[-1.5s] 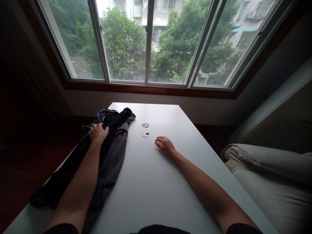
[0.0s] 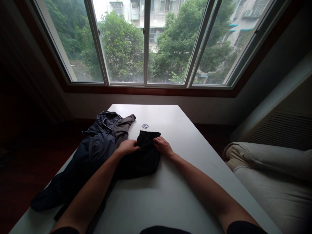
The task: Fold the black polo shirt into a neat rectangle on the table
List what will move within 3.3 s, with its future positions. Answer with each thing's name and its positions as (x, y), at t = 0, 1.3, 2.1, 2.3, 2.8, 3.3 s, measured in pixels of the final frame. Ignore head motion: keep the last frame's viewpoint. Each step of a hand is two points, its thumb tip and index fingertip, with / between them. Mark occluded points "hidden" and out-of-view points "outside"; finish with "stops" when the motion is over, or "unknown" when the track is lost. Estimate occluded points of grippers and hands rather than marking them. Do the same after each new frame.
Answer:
black polo shirt: (134, 161) (134, 152) (135, 152) (132, 150) (153, 163) (154, 163)
left hand: (139, 147)/(136, 148) (135, 139)/(133, 133) (131, 142)/(132, 138) (126, 143)/(129, 140) (139, 147)/(136, 146) (142, 139)/(138, 138)
right hand: (155, 144)/(153, 143) (156, 140)/(155, 132) (157, 140)/(160, 143) (171, 133)/(173, 137) (186, 131)/(186, 131) (172, 137)/(175, 136)

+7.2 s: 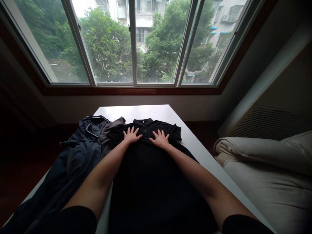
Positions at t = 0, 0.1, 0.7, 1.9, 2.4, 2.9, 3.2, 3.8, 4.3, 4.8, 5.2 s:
left hand: (143, 136)/(138, 130) (142, 135)/(137, 129) (145, 169)/(149, 161) outside (132, 155)/(134, 154) (135, 138)/(130, 135) (136, 137)/(131, 135) (137, 135)/(132, 130) (139, 132)/(135, 128) (143, 129)/(137, 125) (143, 128)/(138, 124)
right hand: (149, 139)/(154, 132) (150, 138)/(155, 132) (158, 139)/(157, 137) (176, 173)/(171, 166) (167, 141)/(166, 138) (154, 132)/(155, 128) (155, 132)/(157, 128) (153, 131)/(155, 126) (154, 128)/(155, 124) (147, 126)/(149, 123) (151, 126)/(153, 122)

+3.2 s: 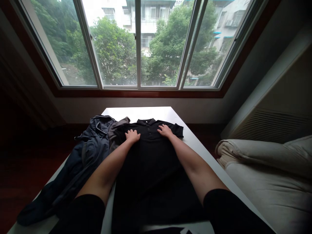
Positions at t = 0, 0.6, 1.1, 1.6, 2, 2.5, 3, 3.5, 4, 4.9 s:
left hand: (140, 134)/(136, 132) (142, 132)/(136, 128) (143, 130)/(139, 126) (146, 127)/(141, 124) (147, 127)/(142, 123) (145, 132)/(142, 127) (145, 133)/(144, 129) (170, 178)/(174, 165) (171, 179)/(174, 166) unknown
right hand: (158, 130)/(159, 127) (155, 130)/(157, 125) (157, 127)/(158, 123) (151, 125)/(152, 122) (154, 125)/(156, 122) (157, 124)/(157, 122) (179, 131)/(182, 130) (180, 132)/(184, 132) (183, 127)/(185, 126) (168, 130)/(166, 129)

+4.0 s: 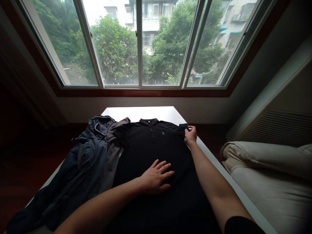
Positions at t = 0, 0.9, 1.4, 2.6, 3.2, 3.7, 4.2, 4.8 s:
right hand: (186, 129)/(189, 128) (169, 132)/(168, 131) (165, 137)/(165, 132) (164, 139)/(164, 138) (165, 138)/(165, 137) (165, 138)/(165, 138) (165, 138)/(163, 137) (166, 137)/(164, 134)

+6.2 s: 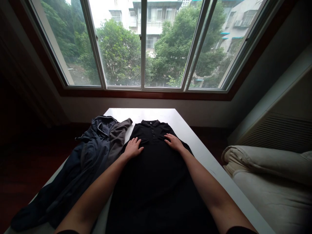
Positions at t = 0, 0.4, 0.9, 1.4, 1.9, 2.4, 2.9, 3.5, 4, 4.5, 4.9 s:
left hand: (143, 147)/(141, 140) (147, 136)/(145, 131) (144, 134)/(140, 129) (141, 132)/(135, 128) (143, 131)/(137, 127) (145, 133)/(141, 129) (143, 137)/(141, 131) (143, 136)/(141, 131) (144, 136)/(140, 130) (144, 134)/(139, 129) (144, 131)/(139, 126)
right hand: (165, 140)/(164, 136) (166, 140)/(164, 136) (166, 140)/(165, 136) (166, 140)/(165, 136) (166, 140)/(165, 136) (166, 139)/(165, 136) (164, 139)/(164, 135) (162, 131)/(163, 128) (161, 131)/(166, 127) stops

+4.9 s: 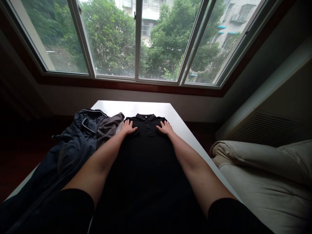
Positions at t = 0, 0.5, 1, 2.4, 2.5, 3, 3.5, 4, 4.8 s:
black polo shirt: (145, 156) (145, 156) (145, 156) (145, 156) (145, 156) (149, 167) (150, 167) (150, 167) (150, 160)
left hand: (137, 128)/(131, 122) (135, 127)/(133, 123) (135, 132)/(133, 127) outside/(105, 209) outside/(106, 221) outside outside outside/(236, 233) outside/(221, 229)
right hand: (157, 126)/(162, 122) (159, 125)/(161, 121) (156, 128)/(160, 122) (209, 203)/(200, 179) (211, 209)/(201, 186) (218, 211)/(217, 216) (216, 175)/(213, 177) (191, 143)/(189, 143) (170, 127)/(169, 127)

